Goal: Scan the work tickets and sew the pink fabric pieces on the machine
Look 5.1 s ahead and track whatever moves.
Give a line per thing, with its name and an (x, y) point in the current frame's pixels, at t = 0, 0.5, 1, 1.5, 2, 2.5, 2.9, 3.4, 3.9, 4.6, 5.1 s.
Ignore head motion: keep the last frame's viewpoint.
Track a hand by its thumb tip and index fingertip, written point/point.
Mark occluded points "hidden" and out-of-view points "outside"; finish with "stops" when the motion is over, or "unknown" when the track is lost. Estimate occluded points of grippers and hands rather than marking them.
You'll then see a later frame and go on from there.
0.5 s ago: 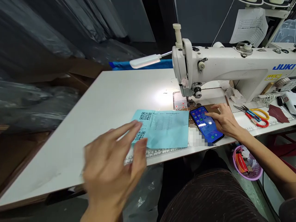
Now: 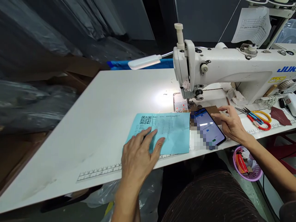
right hand: (219, 117)/(209, 115) (217, 123)/(209, 116) (217, 112)/(206, 110) (222, 121)/(210, 122) (225, 123)/(213, 123) (231, 132)/(215, 133) (227, 140)/(212, 142) (231, 133)/(215, 135) (227, 129)/(211, 129) (215, 116)/(206, 112) (208, 118)/(202, 114)

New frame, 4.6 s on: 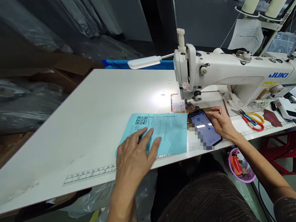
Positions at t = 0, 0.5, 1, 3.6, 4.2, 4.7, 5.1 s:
black smartphone: (206, 128) (206, 128) (201, 125) (109, 121) (114, 111) (127, 138) (154, 136)
light blue work ticket: (156, 134) (156, 134) (158, 134) (164, 142) (156, 141) (150, 142) (146, 160)
left hand: (157, 139)/(153, 129) (157, 139)/(151, 129) (160, 140)/(153, 130) (162, 146)/(157, 140) (183, 141)/(173, 129) (183, 143)/(180, 132) (159, 145)/(171, 135)
right hand: (212, 117)/(204, 113) (205, 118)/(200, 115) (202, 138)/(208, 117) (109, 161)/(124, 83) (126, 146)/(127, 68) (144, 167)/(127, 73) (163, 170)/(154, 99)

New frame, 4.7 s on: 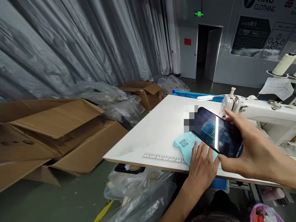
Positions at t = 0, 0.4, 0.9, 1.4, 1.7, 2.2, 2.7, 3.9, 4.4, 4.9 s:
black smartphone: (216, 133) (212, 140) (193, 135) (193, 135) (192, 135) (192, 135) (195, 134) (237, 138) stops
light blue work ticket: (194, 148) (198, 156) (198, 156) (198, 156) (198, 156) (198, 156) (198, 156) (205, 157) (210, 153) (210, 156)
pencil: (255, 142) (255, 142) (255, 142) (255, 142) (255, 142) (255, 142) (255, 142) (255, 142) (253, 134) (256, 135)
left hand: (217, 156)/(216, 147) (211, 147)/(214, 145) (187, 131)/(190, 132) (187, 132)/(189, 133) (187, 132)/(190, 133) (186, 132)/(189, 133) (190, 132)/(192, 131) (224, 171)/(212, 150) (224, 164)/(215, 147) (222, 168)/(217, 152)
right hand: (217, 150)/(220, 110) (215, 162)/(221, 120) (199, 142)/(202, 124) (211, 139)/(200, 137) (209, 140)/(198, 138) (203, 150)/(191, 154) (191, 155)/(200, 128) (232, 144)/(241, 137) (252, 138)/(250, 136) (254, 137)/(250, 127)

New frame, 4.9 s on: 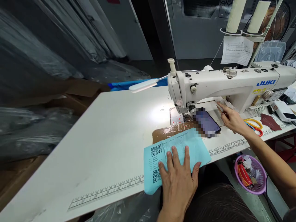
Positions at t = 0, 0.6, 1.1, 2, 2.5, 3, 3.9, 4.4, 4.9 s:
light blue work ticket: (175, 158) (175, 168) (175, 171) (175, 174) (174, 174) (173, 175) (172, 173) (174, 173) (177, 170)
pencil: (222, 112) (204, 139) (186, 135) (185, 140) (186, 139) (185, 139) (172, 153) (174, 156) (198, 145)
left hand: (194, 161)/(186, 147) (197, 164)/(187, 151) (197, 166)/(184, 156) (191, 167)/(185, 158) (190, 168)/(185, 158) (189, 168)/(184, 159) (191, 166)/(182, 161) (192, 168)/(184, 164) (194, 166)/(184, 159)
right hand: (221, 114)/(216, 105) (191, 130)/(185, 139) (174, 138)/(175, 145) (174, 145)/(180, 150) (176, 141)/(182, 147) (175, 142)/(181, 148) (158, 153)/(167, 158) (160, 152)/(170, 165) (182, 133)/(185, 136)

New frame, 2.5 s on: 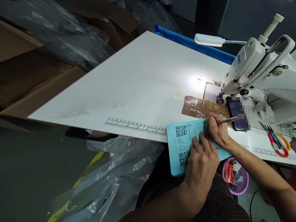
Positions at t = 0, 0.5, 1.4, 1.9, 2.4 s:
pencil: (224, 121) (225, 121) (216, 127) (216, 131) (242, 134)
right hand: (209, 118)/(213, 125) (209, 118)/(212, 126) (199, 119)/(199, 128) (204, 120)/(198, 136) (227, 113)/(223, 117)

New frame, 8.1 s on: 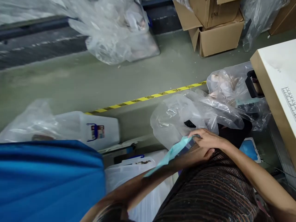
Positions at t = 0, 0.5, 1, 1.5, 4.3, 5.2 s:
light blue work ticket: (173, 153) (199, 129) (202, 132) (196, 119) hidden hidden
clear plastic bag: (187, 117) (187, 117) (187, 117) (197, 120) hidden (218, 173)
right hand: (198, 140)/(188, 142) (215, 127)/(207, 119) (217, 130)/(212, 120) (223, 123)/(235, 114) unknown

